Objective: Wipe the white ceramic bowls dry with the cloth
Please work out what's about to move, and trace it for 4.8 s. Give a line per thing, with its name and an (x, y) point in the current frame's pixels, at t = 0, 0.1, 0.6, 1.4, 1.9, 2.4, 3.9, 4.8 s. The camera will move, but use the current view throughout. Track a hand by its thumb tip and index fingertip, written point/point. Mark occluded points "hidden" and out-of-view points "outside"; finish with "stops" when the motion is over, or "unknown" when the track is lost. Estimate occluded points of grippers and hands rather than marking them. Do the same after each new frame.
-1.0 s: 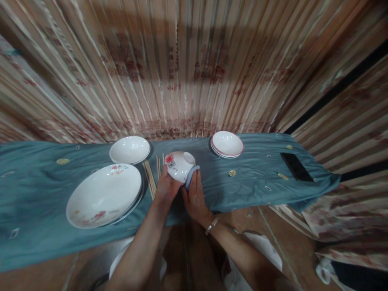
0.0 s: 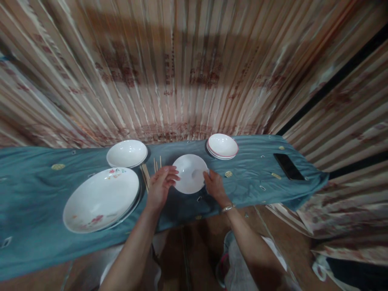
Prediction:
light blue cloth: (205, 179) (207, 181) (207, 190) (186, 187) (196, 166) (183, 182) (182, 184) (194, 164)
left hand: (170, 167)/(175, 168) (165, 166)/(166, 165) (183, 177)/(183, 170) (184, 180)/(176, 171) (187, 181)/(184, 174) (182, 180)/(180, 175) (180, 180)/(177, 174) (187, 182)/(182, 173)

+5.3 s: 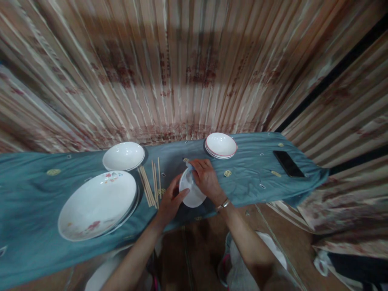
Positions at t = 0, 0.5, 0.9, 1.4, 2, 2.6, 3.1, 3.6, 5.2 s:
white ceramic bowl with red flowers: (192, 188) (184, 173) (187, 175) (192, 189) (192, 186) (189, 177) (184, 166) (190, 163) (224, 141)
light blue cloth: (190, 168) (195, 182) (198, 180) (191, 167) (196, 168) (199, 175) (190, 185) hidden (233, 157)
left hand: (188, 188)/(185, 175) (181, 181)/(172, 168) (182, 183)/(175, 169) (188, 188)/(185, 175) (189, 189)/(186, 174) (186, 183)/(178, 168) (182, 176)/(172, 162) (190, 175)/(177, 161) (209, 146)/(211, 138)
right hand: (193, 171)/(187, 163) (195, 176)/(197, 182) (198, 175)/(200, 180) (193, 170)/(187, 162) (198, 168)/(192, 162) (199, 169)/(201, 175) (191, 177)/(189, 184) unknown

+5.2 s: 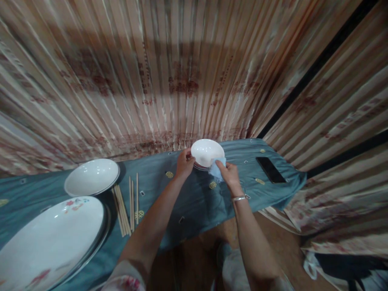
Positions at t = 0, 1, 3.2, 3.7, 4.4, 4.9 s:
white ceramic bowl: (92, 177) (92, 177) (91, 179) (92, 173) (172, 195) (168, 198)
light blue cloth: (216, 169) (221, 169) (119, 177) (125, 172) (195, 200) (195, 192)
left hand: (192, 159)/(194, 150) (193, 157)/(190, 148) (68, 185)/(63, 172) (67, 179)/(58, 166) (154, 205)/(155, 197) (157, 204)/(153, 192)
right hand: (217, 161)/(217, 170) (218, 160)/(218, 169) (117, 175)/(120, 178) (122, 166)/(125, 170) (192, 194)/(195, 199) (191, 189)/(191, 184)

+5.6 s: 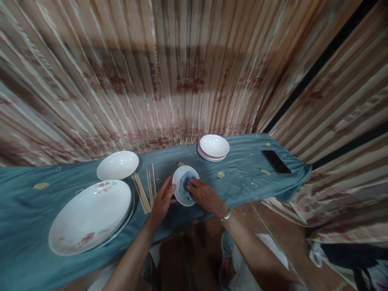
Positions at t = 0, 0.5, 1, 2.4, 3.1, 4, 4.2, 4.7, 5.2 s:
light blue cloth: (187, 186) (177, 188) (187, 170) (184, 181) (181, 197) (193, 168) (198, 173) (193, 191) (180, 191)
right hand: (191, 191)/(185, 189) (180, 193)/(170, 187) (186, 183)/(182, 176) (186, 188)/(181, 180) (182, 199)/(175, 193) (195, 181)/(191, 166) (199, 185)/(194, 171) (198, 203)/(191, 196) (183, 200)/(174, 189)

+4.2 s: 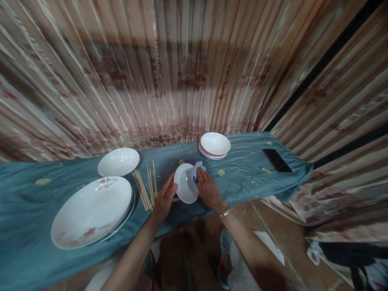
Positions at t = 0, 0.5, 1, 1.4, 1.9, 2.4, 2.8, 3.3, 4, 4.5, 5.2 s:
light blue cloth: (198, 171) (193, 188) (180, 188) (185, 180) (187, 204) (182, 193) (188, 206) (189, 206) (187, 176) (188, 201) (180, 182)
right hand: (199, 182)/(194, 169) (197, 200)/(190, 193) (183, 197)/(174, 186) (184, 190)/(180, 181) (184, 199)/(182, 199) (177, 186)/(177, 185) (182, 203)/(180, 197) (186, 202)/(180, 198) (188, 185)/(184, 173) (188, 195)/(184, 197) (181, 189)/(177, 174)

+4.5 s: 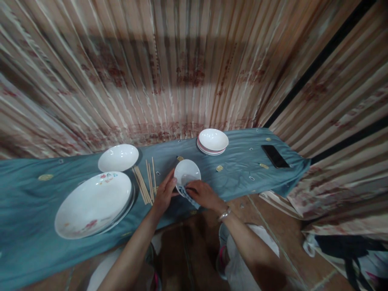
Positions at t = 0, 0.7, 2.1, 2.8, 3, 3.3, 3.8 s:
light blue cloth: (187, 196) (178, 178) (182, 164) (196, 172) (194, 170) stops
left hand: (176, 178)/(175, 170) (177, 178)/(175, 170) (181, 179)/(177, 169) (177, 180)/(171, 169) (186, 193)/(185, 176) (189, 199)/(195, 196) (173, 176)/(172, 171)
right hand: (187, 190)/(183, 192) (180, 184)/(176, 170) (186, 168)/(180, 158) (201, 174)/(199, 171) (200, 172)/(198, 170) stops

